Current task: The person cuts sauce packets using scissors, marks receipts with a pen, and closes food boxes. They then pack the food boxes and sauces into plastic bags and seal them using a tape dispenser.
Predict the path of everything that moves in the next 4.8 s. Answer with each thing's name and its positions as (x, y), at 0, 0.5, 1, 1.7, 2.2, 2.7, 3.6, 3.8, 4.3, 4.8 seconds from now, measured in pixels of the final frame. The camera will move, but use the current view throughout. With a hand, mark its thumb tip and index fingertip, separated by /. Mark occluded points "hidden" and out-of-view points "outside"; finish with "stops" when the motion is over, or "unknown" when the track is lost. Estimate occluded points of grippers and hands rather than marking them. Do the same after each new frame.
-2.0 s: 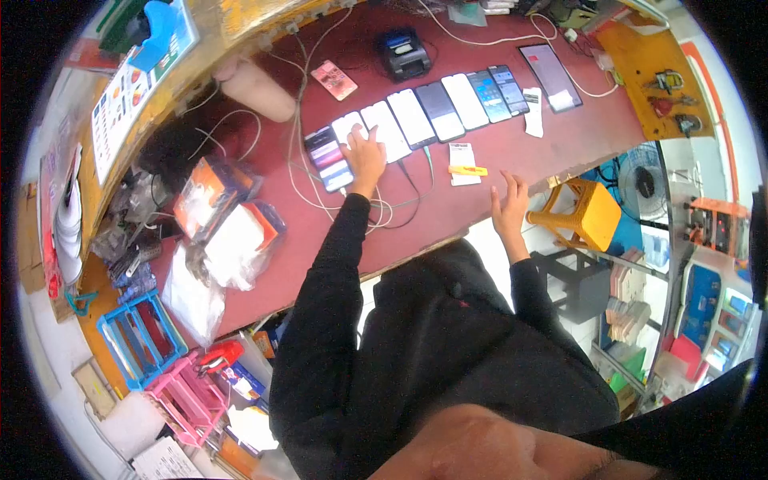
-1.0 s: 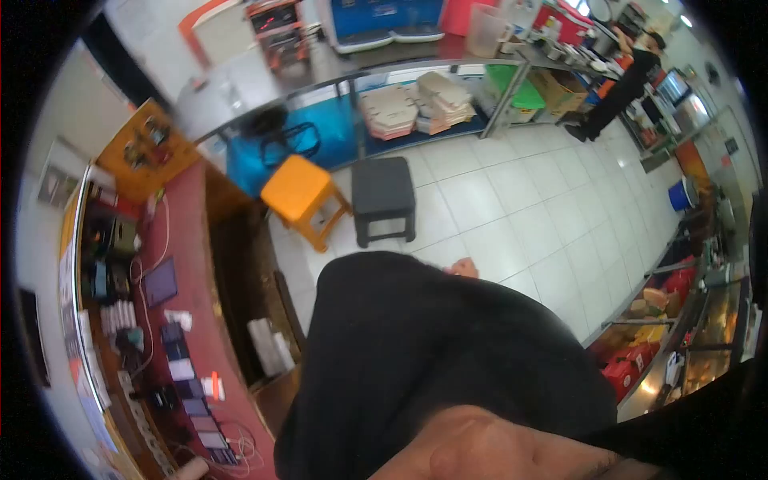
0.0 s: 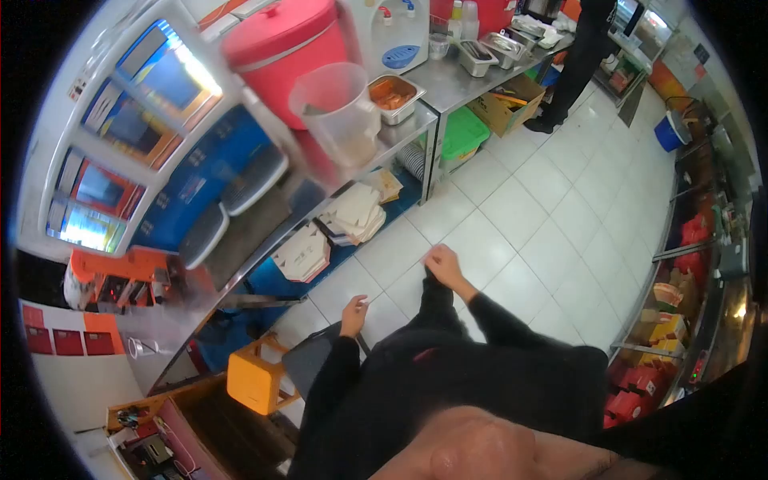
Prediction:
steel container lid: (480, 52) (505, 29) (509, 31) (507, 40) (507, 40) hidden hidden hidden hidden hidden
left hand: (367, 304)/(365, 299) (397, 343)/(395, 346) (408, 319)/(408, 322) (412, 320)/(413, 320) (430, 349)/(431, 352) (479, 451)/outside outside outside outside outside
right hand: (428, 259)/(427, 258) (486, 44)/(488, 43) (485, 27)/(487, 28) outside outside (495, 462)/(487, 462) outside outside outside outside

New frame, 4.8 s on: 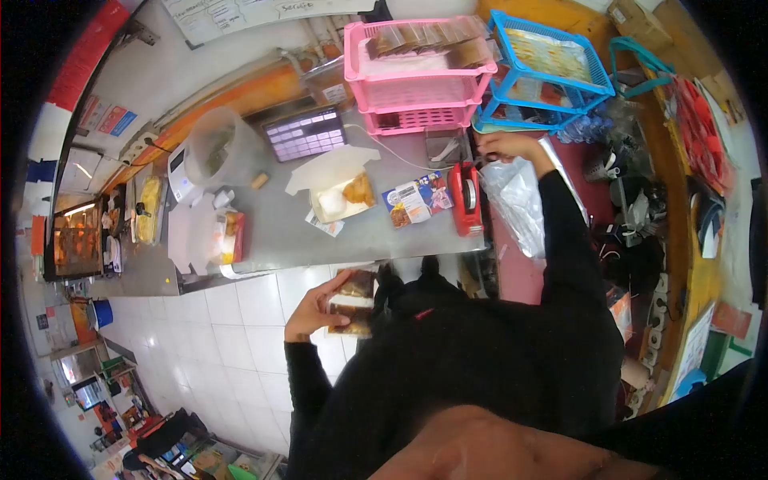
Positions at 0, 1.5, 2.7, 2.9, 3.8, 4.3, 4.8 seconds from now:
strip of brown sauce packets: (353, 302) (336, 304) (332, 311) (336, 317) (394, 166) (402, 96) (390, 95)
single brown sauce packet: hidden hidden hidden (351, 291) hidden hidden (361, 186)
black-handled scissors: (479, 156) (382, 353) (376, 353) (371, 352) (420, 311) (504, 250) (465, 172)
left hand: (348, 325)/(351, 271) (322, 336)/(335, 250) (318, 341)/(345, 258) (323, 343)/(351, 257) (376, 213)/(400, 146) (405, 107)/(408, 91) (352, 198)/(377, 167)
right hand: (484, 148)/(484, 152) (423, 349)/(406, 287) (400, 324)/(397, 288) (393, 325)/(392, 290) (444, 313)/(451, 289) (494, 260)/(502, 253) (475, 162)/(479, 174)

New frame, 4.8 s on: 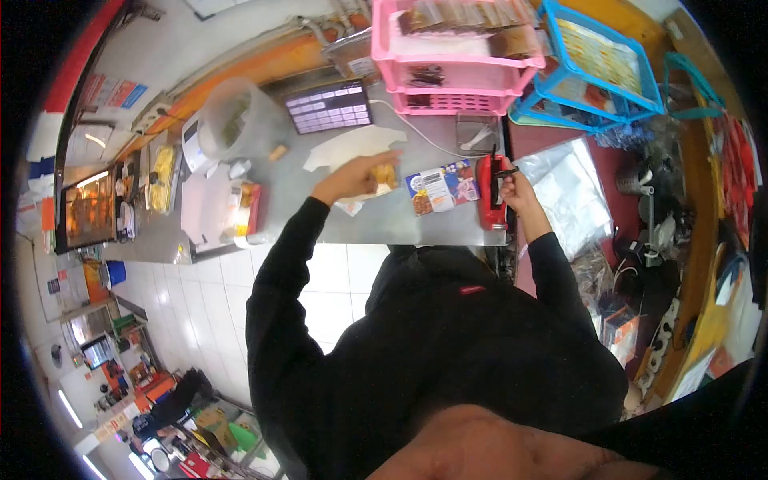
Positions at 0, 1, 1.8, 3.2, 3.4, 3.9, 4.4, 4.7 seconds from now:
single brown sauce packet: (384, 175) (370, 187) stops
black-handled scissors: (497, 172) (497, 147) stops
short receipt: (349, 206) (328, 193) (274, 208) (263, 204) (264, 205) (270, 201) (341, 160) (419, 142)
black pen: hidden hidden (495, 139) (329, 261) (326, 264) (352, 271) (514, 188) (515, 171)
left hand: (373, 186)/(403, 156) (325, 199)/(316, 201) (246, 196)/(263, 177) (214, 196)/(255, 141) (215, 198)/(258, 142) (221, 190)/(267, 136) (308, 137)/(352, 109) (408, 115)/(426, 120)
right hand: (509, 158)/(511, 171) (440, 255)/(435, 249) (489, 153)/(500, 147) (309, 255)/(306, 243) (303, 253)/(298, 243) (319, 258)/(318, 249) (491, 171)/(496, 163) (501, 168)/(504, 166)

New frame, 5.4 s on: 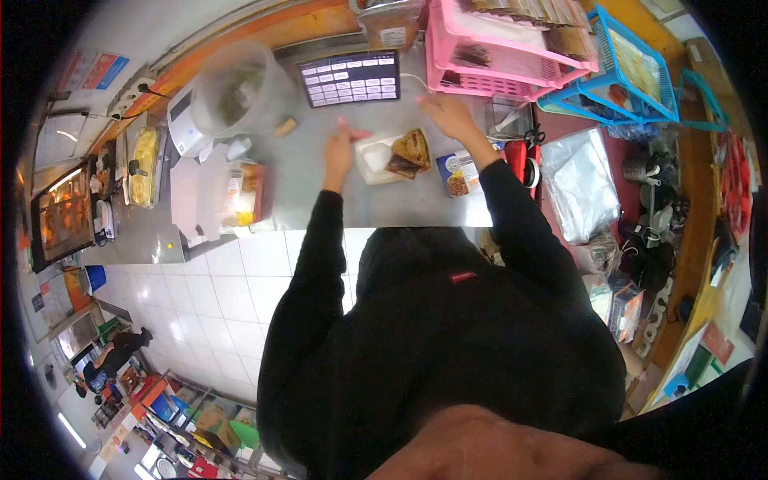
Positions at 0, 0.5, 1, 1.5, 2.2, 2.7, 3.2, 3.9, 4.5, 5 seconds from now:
orange and blue food box: (392, 156) (347, 171) (343, 180) (337, 183) (324, 184) (334, 181) (348, 182) (421, 181) (462, 178) (415, 187)
left hand: (357, 126)/(360, 129) (340, 169)/(341, 162) (342, 179)/(339, 180) (336, 172)/(336, 171) (347, 194)/(341, 160) (347, 205)/(365, 193) (364, 206)/(359, 161) (411, 202)/(399, 152) (453, 197)/(431, 143) (402, 186)/(414, 181)
right hand: (417, 106)/(426, 103) (390, 163)/(399, 152) (390, 163)/(398, 163) (386, 166)/(396, 169) (368, 201)/(351, 167) (372, 199)/(351, 177) (371, 200)/(362, 167) (537, 207)/(540, 212) (456, 195)/(462, 206) (436, 178)/(446, 188)

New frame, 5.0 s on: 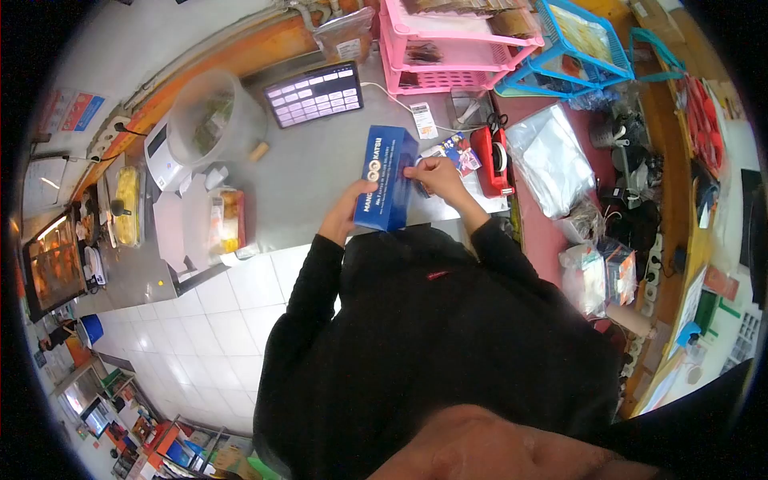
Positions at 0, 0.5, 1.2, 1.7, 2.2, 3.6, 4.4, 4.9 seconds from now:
short receipt: (424, 120) (421, 121) (366, 181) (365, 182) (362, 182) (378, 140) stops
black pen: hidden hidden hidden hidden hidden (523, 133) (204, 213) (214, 119)
orange and blue food box: (385, 178) (360, 183) (365, 182) (364, 182) (363, 183) (368, 146) stops
long highlighted receipt: (240, 254) (240, 254) (240, 254) (240, 254) (240, 254) (240, 254) (238, 193) (174, 221)
left hand: (374, 183)/(386, 179) (367, 200)/(339, 164) (370, 198)/(358, 171) (374, 201)/(361, 173) (369, 203)/(353, 172) (244, 236)/(234, 235) (152, 216)/(160, 186) (98, 295)/(88, 264)
right hand: (406, 171)/(417, 180) (426, 121)/(434, 119) (483, 149)/(483, 145) (511, 207)/(511, 214) (398, 201)/(403, 197) (514, 126)/(523, 124) (199, 230)/(205, 225) (222, 121)/(206, 113)

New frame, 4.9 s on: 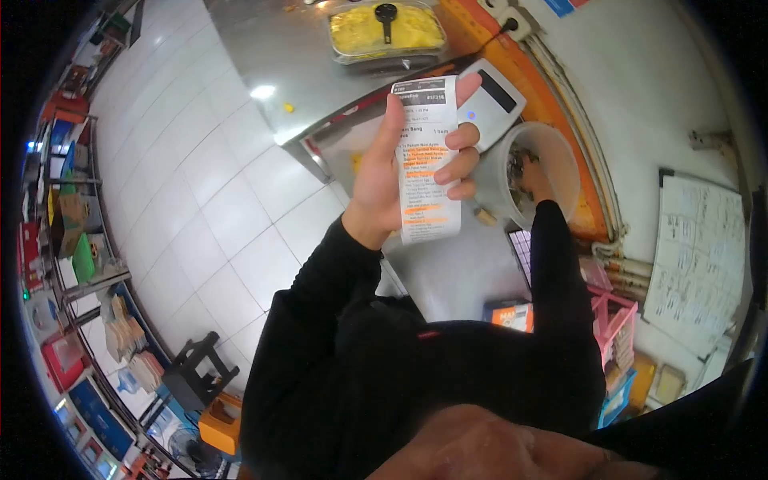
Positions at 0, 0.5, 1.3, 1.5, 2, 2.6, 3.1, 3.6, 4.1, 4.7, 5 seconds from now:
black pen: (520, 166) (547, 166) (579, 186) (563, 193) (453, 206) (496, 234) (565, 378) (599, 428) (589, 432) (582, 401) hidden
long highlighted receipt: (427, 160) (430, 150) (456, 155) (481, 171) (370, 131) (414, 192) (531, 265) (560, 315) (578, 335) (565, 304) (560, 307)
green sauce packet: hidden hidden (533, 171) (516, 167) (382, 136) (393, 148) (402, 159) (402, 159) hidden hidden hidden
green sauce packet: hidden hidden (544, 185) (535, 183) (437, 206) (432, 204) (429, 202) (429, 202) hidden hidden hidden
left hand: (383, 92)/(474, 81) (374, 86)/(470, 68) (500, 170)/(494, 148) (521, 177)/(512, 163) (389, 144)/(379, 128) (399, 145)/(475, 148) (603, 269)/(629, 275) (634, 354)/(645, 348) (642, 384)/(647, 374) (633, 363)/(628, 343) (630, 362)/(627, 342)
right hand: (518, 177)/(524, 153) (534, 176)/(543, 165) (561, 175)/(561, 174) (550, 179)/(549, 176) (448, 215)/(450, 201) (472, 225)/(479, 218) (570, 355)/(569, 343) (600, 427)/(597, 408) (584, 420)/(599, 417) (578, 402)/(577, 403) (591, 385)/(593, 387)

